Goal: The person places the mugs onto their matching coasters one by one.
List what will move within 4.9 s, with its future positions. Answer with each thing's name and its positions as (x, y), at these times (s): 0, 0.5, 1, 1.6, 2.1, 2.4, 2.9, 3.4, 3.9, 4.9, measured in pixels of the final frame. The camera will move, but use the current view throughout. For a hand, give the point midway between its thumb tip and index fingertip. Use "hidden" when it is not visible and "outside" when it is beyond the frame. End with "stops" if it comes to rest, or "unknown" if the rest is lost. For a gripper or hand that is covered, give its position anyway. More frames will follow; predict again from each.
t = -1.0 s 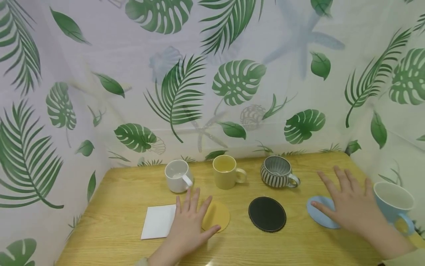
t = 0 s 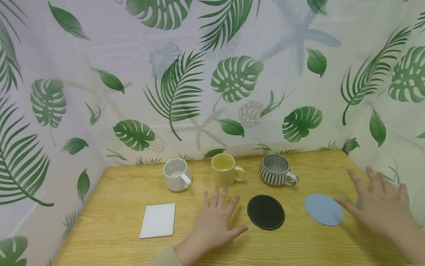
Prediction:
left hand: (247, 204) (260, 205) (270, 205) (282, 205) (293, 202) (299, 203) (306, 202) (308, 200) stops
right hand: (338, 175) (358, 175) (372, 177) (386, 182) (388, 187) (394, 191) (399, 198) (397, 203) stops

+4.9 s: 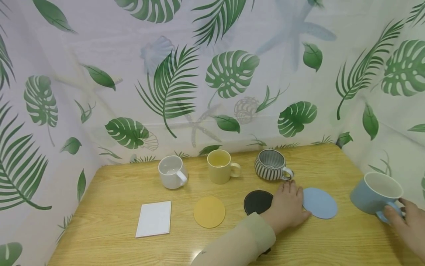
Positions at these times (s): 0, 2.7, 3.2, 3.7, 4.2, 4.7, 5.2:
light blue mug: (377, 194) hidden hidden (369, 190) (361, 188) (353, 188) (344, 188)

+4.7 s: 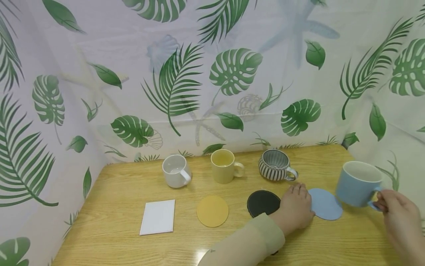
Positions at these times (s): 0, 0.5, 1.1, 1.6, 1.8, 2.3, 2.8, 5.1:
light blue mug: (359, 184) (349, 185) (338, 184) (334, 186) (335, 186) (333, 188) (334, 191) hidden
right hand: (371, 186) (361, 188) (350, 188) (346, 189) (346, 189) (341, 195) (342, 201) unknown

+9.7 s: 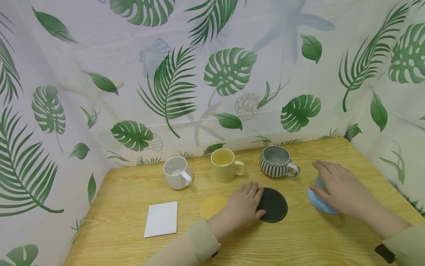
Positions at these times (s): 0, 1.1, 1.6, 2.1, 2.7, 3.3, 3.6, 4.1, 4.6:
left hand: (267, 194) (258, 195) stops
right hand: (310, 172) (297, 167) (294, 168) (292, 167) (293, 167) (293, 169) (290, 166) (291, 161) (291, 156)

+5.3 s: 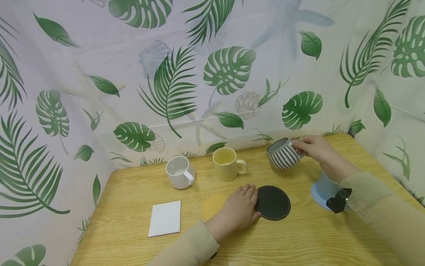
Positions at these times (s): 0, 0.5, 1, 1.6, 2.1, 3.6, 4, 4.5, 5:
black and white striped mug: (283, 154) (282, 154) (283, 157) (280, 161) (282, 168) (274, 184) (275, 187) (274, 191) (273, 194)
right hand: (294, 145) (294, 143) (294, 143) (296, 148) (297, 155) (289, 177) (290, 185) (287, 198) (283, 206)

